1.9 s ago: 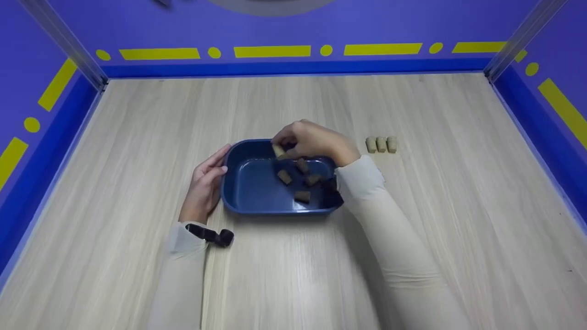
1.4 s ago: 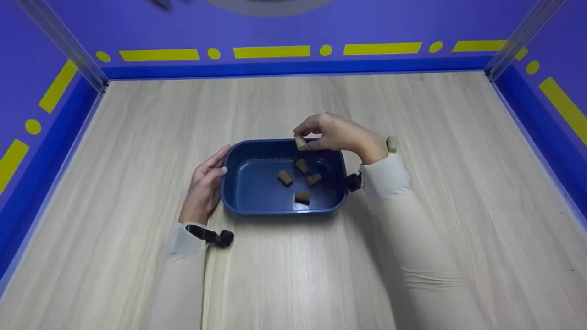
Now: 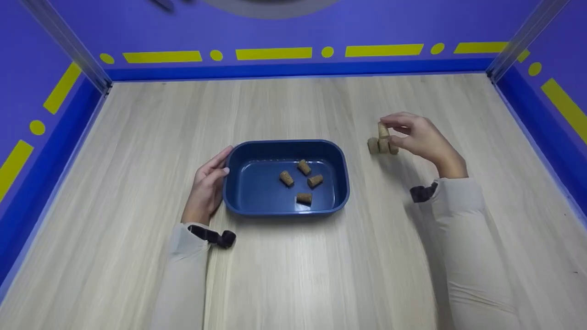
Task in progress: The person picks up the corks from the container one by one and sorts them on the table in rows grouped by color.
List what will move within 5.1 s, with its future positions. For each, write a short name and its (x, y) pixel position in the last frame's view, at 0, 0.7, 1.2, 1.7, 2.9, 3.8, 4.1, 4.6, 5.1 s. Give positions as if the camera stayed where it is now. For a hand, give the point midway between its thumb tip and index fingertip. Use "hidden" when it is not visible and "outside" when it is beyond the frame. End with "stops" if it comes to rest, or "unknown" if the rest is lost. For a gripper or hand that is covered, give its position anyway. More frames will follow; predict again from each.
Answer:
light beige cork: (383, 131) (404, 138) (406, 144) stops
right hand: (388, 134) (408, 141) (412, 146) (410, 148) (410, 140) (367, 128) (344, 136) (312, 150) (295, 160)

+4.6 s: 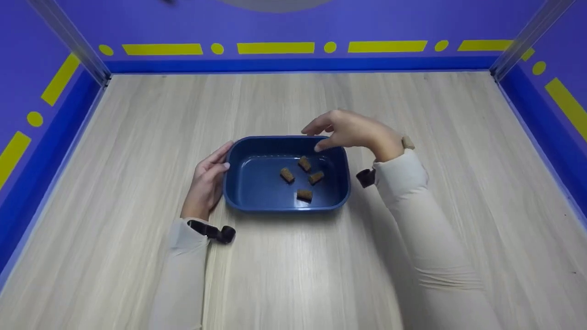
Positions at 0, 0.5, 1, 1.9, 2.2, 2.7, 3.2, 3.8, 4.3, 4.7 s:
brown cork: (287, 175) (287, 175) (287, 175) (287, 174) (287, 172) (288, 161) (306, 146) (342, 140) (364, 149) (375, 157)
right hand: (314, 146) (296, 156) (290, 167) (290, 180) (289, 178) (291, 166) (309, 153) (346, 145) (369, 152) (380, 160)

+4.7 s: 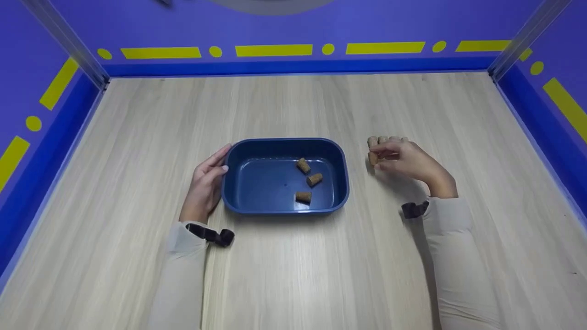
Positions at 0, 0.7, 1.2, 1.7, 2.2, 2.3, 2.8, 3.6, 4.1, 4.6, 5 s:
right hand: (379, 162) (381, 166) (381, 167) (378, 168) (381, 168) (383, 168) (382, 169) (381, 160) (362, 147) (334, 150) (314, 155)

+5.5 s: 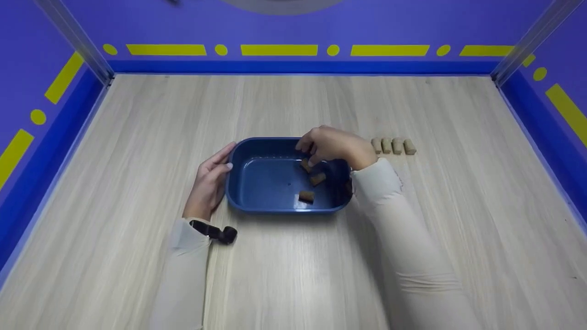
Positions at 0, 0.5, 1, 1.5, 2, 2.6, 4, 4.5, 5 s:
brown cork: (306, 166) (306, 166) (302, 167) (299, 166) (296, 160) (305, 148) (374, 149) (389, 157) (389, 164)
right hand: (307, 162) (307, 168) (311, 173) (309, 172) (304, 167) (311, 157) (379, 151) (393, 159) (395, 166)

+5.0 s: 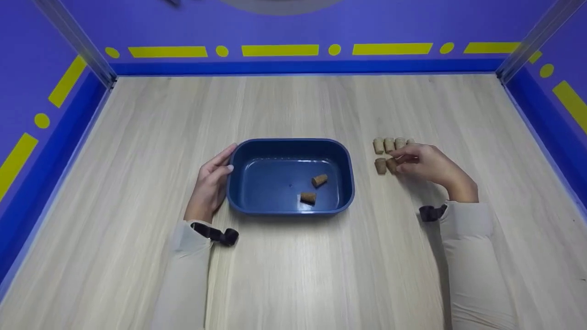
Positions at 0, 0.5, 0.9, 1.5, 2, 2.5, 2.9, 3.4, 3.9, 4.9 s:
right hand: (398, 166) (398, 166) (398, 166) (393, 152) (365, 150) (335, 164) (323, 172) (315, 181) (317, 183) (310, 181)

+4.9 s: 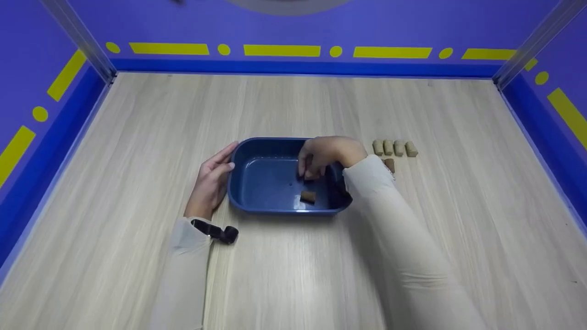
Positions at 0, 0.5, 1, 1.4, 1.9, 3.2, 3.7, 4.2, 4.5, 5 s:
brown cork: (311, 176) (307, 169) (309, 164) (312, 157) (319, 152) (389, 154) (400, 162) (400, 166) stops
right hand: (309, 180) (311, 174) (313, 169) (318, 163) (323, 160) (390, 159) (402, 165) (401, 169) (401, 169) (399, 160)

